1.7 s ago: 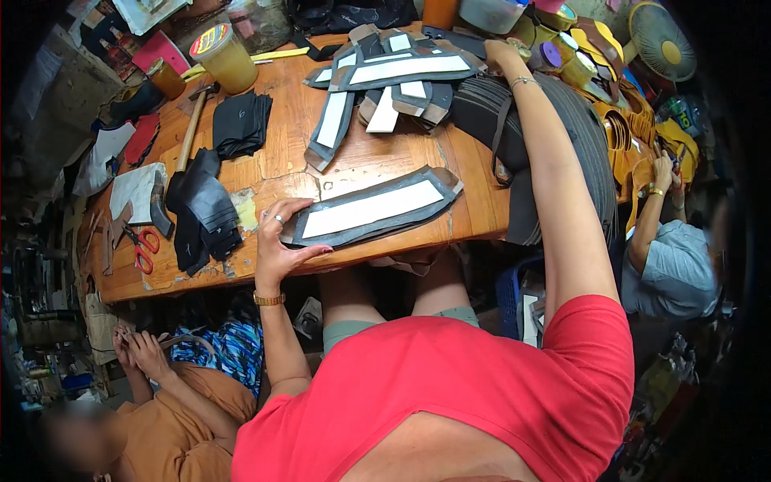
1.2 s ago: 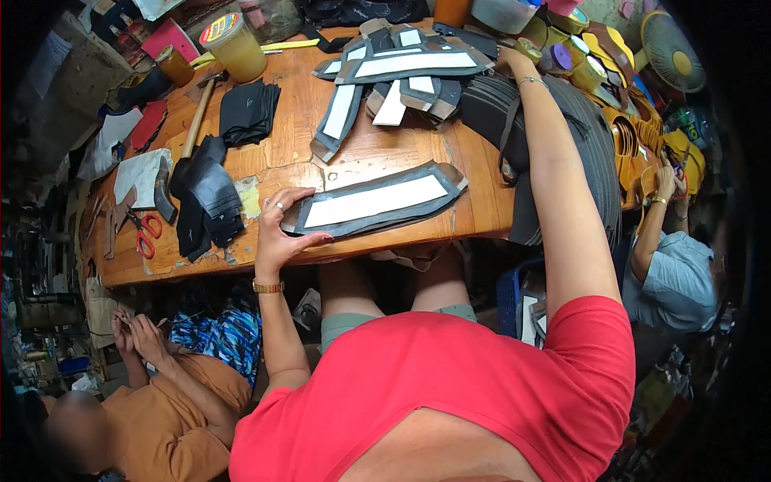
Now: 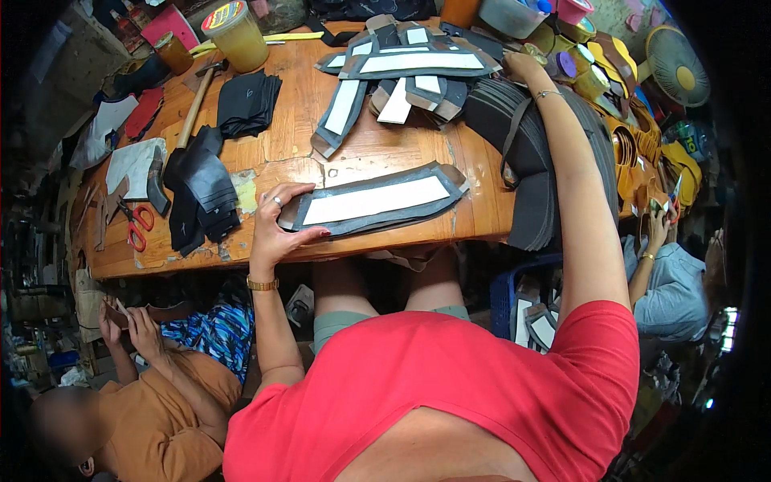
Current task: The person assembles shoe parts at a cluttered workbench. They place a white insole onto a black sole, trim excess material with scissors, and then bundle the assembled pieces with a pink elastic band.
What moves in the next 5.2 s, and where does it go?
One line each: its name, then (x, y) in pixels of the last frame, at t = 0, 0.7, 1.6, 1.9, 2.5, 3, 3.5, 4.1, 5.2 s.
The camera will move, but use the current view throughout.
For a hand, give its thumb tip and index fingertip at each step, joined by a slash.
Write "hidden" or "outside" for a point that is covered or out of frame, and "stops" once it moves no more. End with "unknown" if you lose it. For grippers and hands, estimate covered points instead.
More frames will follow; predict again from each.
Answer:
thin pink plastic string: hidden (523, 47) (472, 70) (422, 97) (373, 223) (386, 232) (394, 242) (442, 265) (394, 234)
left hand: (326, 230)/(311, 190) (327, 227)/(312, 190) (323, 225)/(309, 189) (321, 217)/(305, 185) (365, 223)/(366, 214) (334, 239)/(338, 240) (291, 226)/(289, 230) (229, 230)/(229, 240) (270, 160)/(284, 141)
right hand: (508, 70)/(507, 68) (520, 26)/(521, 27) outside (428, 139)/(418, 135) (389, 238)/(387, 232) (452, 231)/(449, 231) (517, 260)/(518, 260) (590, 279)/(590, 282) (619, 192)/(622, 183)

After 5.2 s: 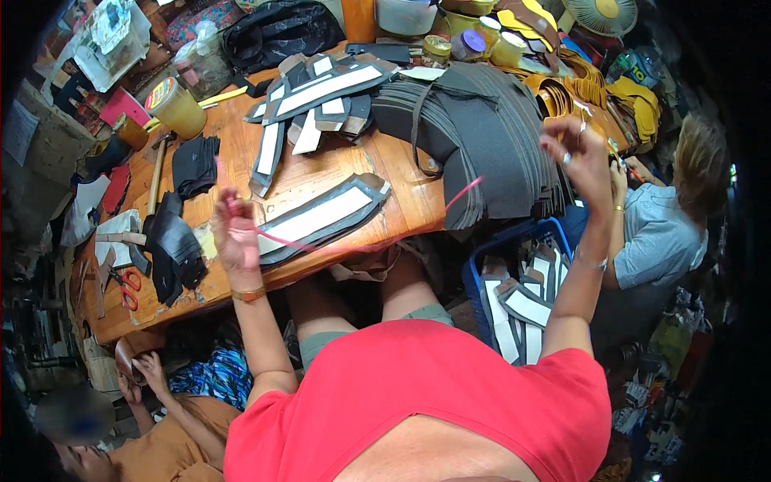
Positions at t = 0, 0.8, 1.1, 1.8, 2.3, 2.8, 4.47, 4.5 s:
thin pink plastic string: (331, 248) (322, 177) (325, 171) (326, 178) (325, 185) (327, 174) (308, 212) (308, 212)
left hand: (213, 209)/(221, 191) (343, 217)/(343, 200) (345, 220)/(344, 200) (345, 219)/(345, 201) (346, 213)/(346, 196) (349, 219)/(348, 200) (327, 204)/(330, 189) (324, 201)/(327, 187)
right hand: (542, 140)/(544, 130) (459, 27)/(458, 28) (454, 29)/(453, 29) (475, 22)/(472, 20) (468, 28)/(466, 23) (454, 36)/(449, 33) (524, 50)/(519, 41) (519, 61)/(514, 52)

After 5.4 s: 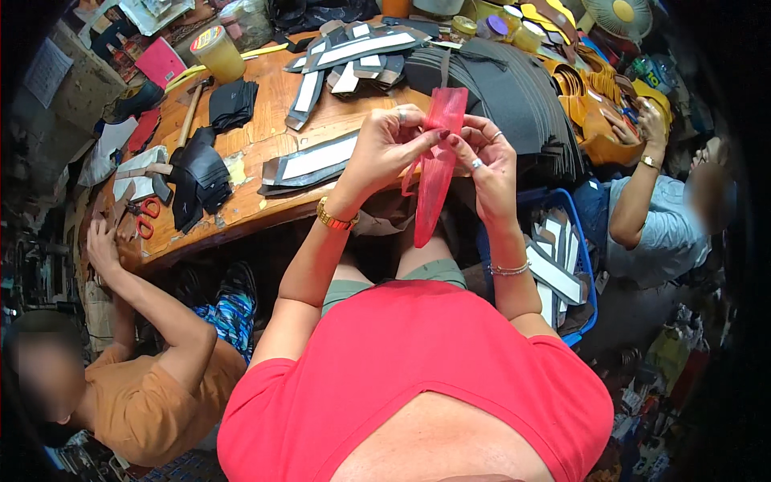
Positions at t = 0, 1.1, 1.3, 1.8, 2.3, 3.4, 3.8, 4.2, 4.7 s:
thin pink plastic string: (407, 181) (421, 166) (388, 153) (415, 15) (426, 12) hidden hidden hidden hidden
wide pink plastic ribbon: (438, 157) (377, 155) (358, 155) (302, 164) (344, 153) (369, 169) (369, 173) (343, 182) (259, 224)
narrow pink plastic ribbon strip: hidden hidden hidden hidden hidden hidden hidden (395, 148) (409, 35)
left hand: (439, 134)/(441, 132) (358, 124)/(377, 121) (347, 127)/(357, 114) (260, 131)/(283, 116) (342, 137)/(342, 132) (371, 148)/(376, 141) (368, 151)/(374, 144) (301, 140)/(315, 139) (204, 221)/(211, 217)
right hand: (454, 136)/(454, 120) (406, 148)/(391, 157) (366, 142)/(366, 152) outside (359, 138)/(344, 124) (385, 144)/(386, 143) (380, 150)/(379, 143) (414, 111)/(413, 110) outside

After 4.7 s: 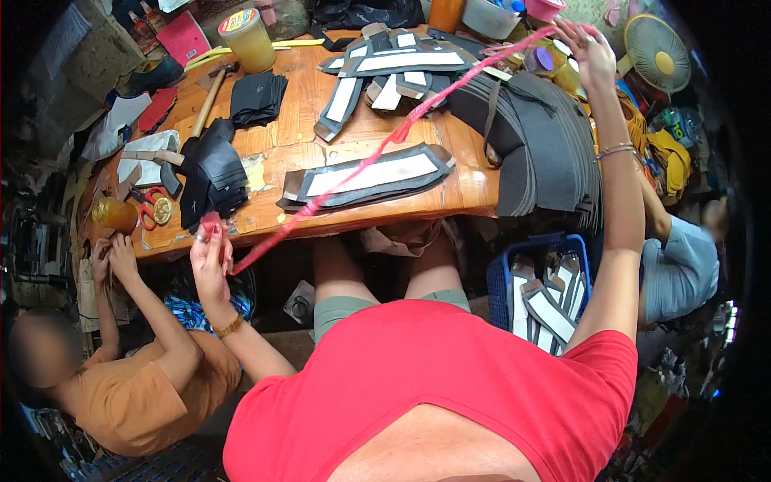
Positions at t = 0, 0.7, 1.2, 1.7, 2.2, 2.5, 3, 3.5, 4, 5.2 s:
wide pink plastic ribbon: (275, 239) (327, 234) (419, 226) (426, 250) (453, 232) (433, 217) (445, 228) (441, 222) (435, 223) (414, 204)
narrow pink plastic ribbon strip: (476, 70) (556, 137) stops
left hand: (216, 228)/(223, 224) (327, 208)/(342, 226) (405, 197)/(401, 184) (411, 230)/(417, 208) (413, 193)/(411, 188) (410, 207)/(412, 204) (416, 206)/(422, 189) (409, 193)/(404, 184) (402, 187)/(404, 181) (394, 193)/(393, 187)
right hand: (581, 30)/(575, 25) (416, 33)/(410, 19) (413, 187)/(390, 190) (428, 231)/(423, 239) (456, 187)/(438, 184) (423, 211)/(418, 200) (426, 197)/(416, 195) (422, 177)/(418, 174) (417, 179)/(414, 174) (407, 195)/(408, 184)

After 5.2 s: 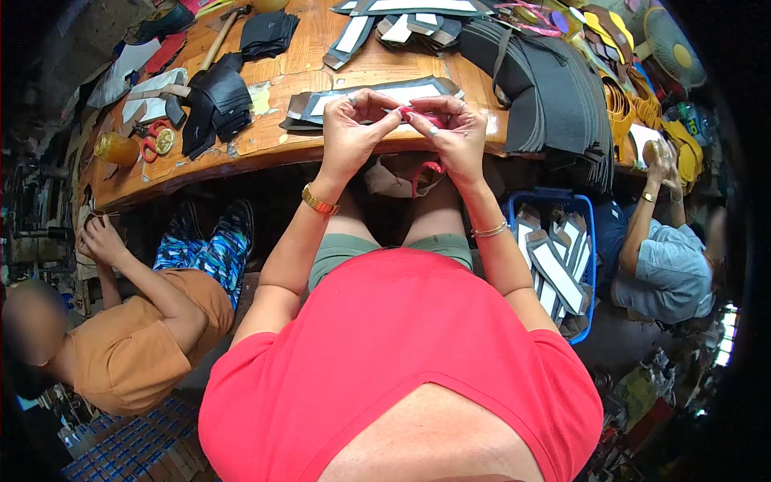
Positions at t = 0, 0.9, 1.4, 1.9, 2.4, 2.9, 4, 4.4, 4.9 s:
wide pink plastic ribbon: (419, 123) (430, 159) (432, 153) (417, 137) (408, 133) (403, 119) (406, 120) (415, 131) (412, 134)
left hand: (399, 111)/(399, 106) (402, 117)/(403, 108) (394, 108)/(394, 108) (368, 112)/(367, 114) (322, 83)/(324, 84) (407, 132)/(415, 129) (403, 139)/(405, 139) (407, 140)/(409, 140) (410, 147)/(414, 140)
right hand: (412, 113)/(414, 103) (424, 122)/(415, 115) (418, 114)/(411, 111) (419, 139)/(417, 141) (441, 154)/(434, 158) (424, 143)/(419, 141) (418, 134)/(413, 127) (424, 147)/(428, 137) (426, 140)/(422, 130)

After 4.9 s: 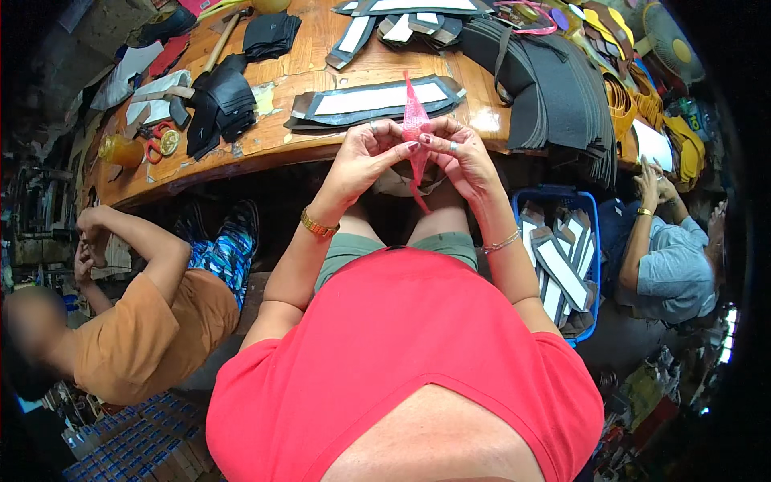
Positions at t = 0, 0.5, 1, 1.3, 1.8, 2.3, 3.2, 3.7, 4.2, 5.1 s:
stack of gray shoe pieces with white strip: (377, 99) (377, 99) (377, 99) (377, 99) (377, 99) (377, 99) (382, 95) (382, 76) (329, 41) (404, 74)
wide pink plastic ribbon: (416, 133) (417, 138) (414, 139) (395, 155) (377, 161) (419, 90) (404, 59) (455, 82) (412, 77) (432, 119)
left hand: (413, 145)/(417, 138) (412, 142)/(414, 139) (385, 134)/(392, 134) (293, 143)/(299, 150) (246, 147)/(241, 155) (301, 33)/(298, 36) (396, 97)/(376, 89) (379, 77)/(370, 78) (314, 51)/(324, 48) (406, 70)/(395, 69)
right hand: (429, 138)/(425, 128) (425, 142)/(422, 134) (450, 134)/(451, 131) (497, 141)/(498, 137) (509, 188)/(509, 188) (510, 139)/(509, 139) (495, 56)/(500, 56) (472, 121)/(475, 120) (440, 152)/(443, 151) (402, 155)/(405, 151)

